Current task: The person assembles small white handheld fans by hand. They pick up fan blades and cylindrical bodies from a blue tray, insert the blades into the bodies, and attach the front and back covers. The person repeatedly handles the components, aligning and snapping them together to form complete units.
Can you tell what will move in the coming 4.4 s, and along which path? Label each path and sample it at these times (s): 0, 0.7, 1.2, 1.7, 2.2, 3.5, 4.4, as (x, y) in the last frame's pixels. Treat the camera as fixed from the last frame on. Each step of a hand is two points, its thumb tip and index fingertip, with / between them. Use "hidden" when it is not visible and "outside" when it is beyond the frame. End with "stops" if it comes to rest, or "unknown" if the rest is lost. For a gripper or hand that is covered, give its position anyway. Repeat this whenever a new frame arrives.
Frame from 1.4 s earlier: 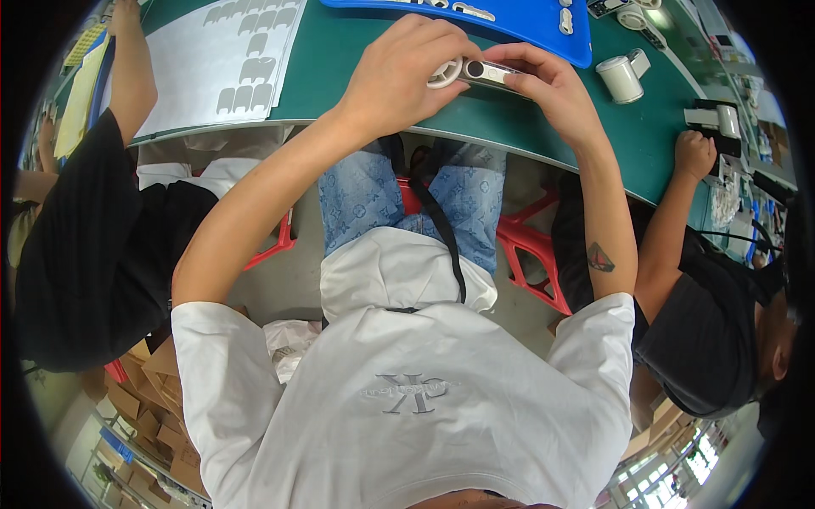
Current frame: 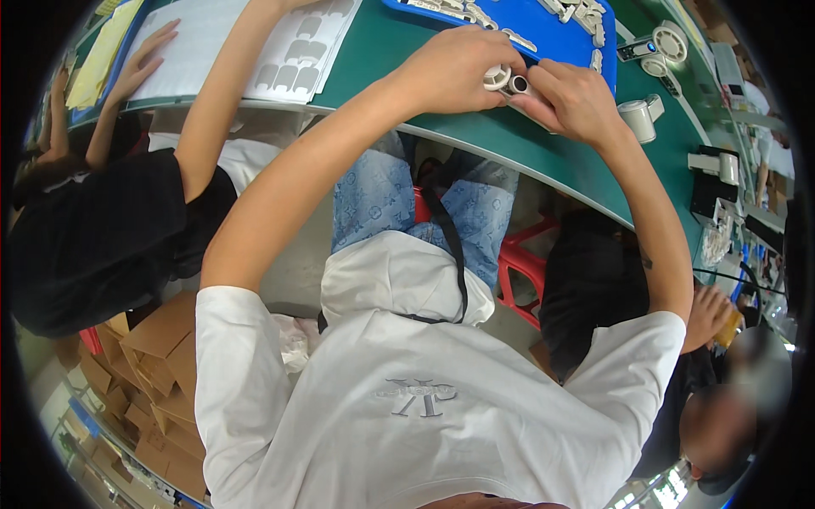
white handheld fan: (512, 87) (530, 88) (539, 99) (536, 98) (542, 101) (561, 126) hidden
white oblong fan handle cover: (522, 85) (540, 83) (545, 78) (543, 75) (547, 72) (595, 186) (579, 147)
left hand: (502, 95)/(515, 71) (518, 87)/(521, 64) (512, 85)/(514, 71) (512, 89)/(522, 68) (508, 94)/(520, 68) (633, 179)/(609, 152) (572, 178)/(585, 147)
right hand: (515, 99)/(535, 87) (522, 90)/(539, 75) (530, 85)/(551, 80) (529, 87)/(558, 85) (526, 87)/(564, 83) (642, 163)/(559, 194) (609, 166)/(549, 158)

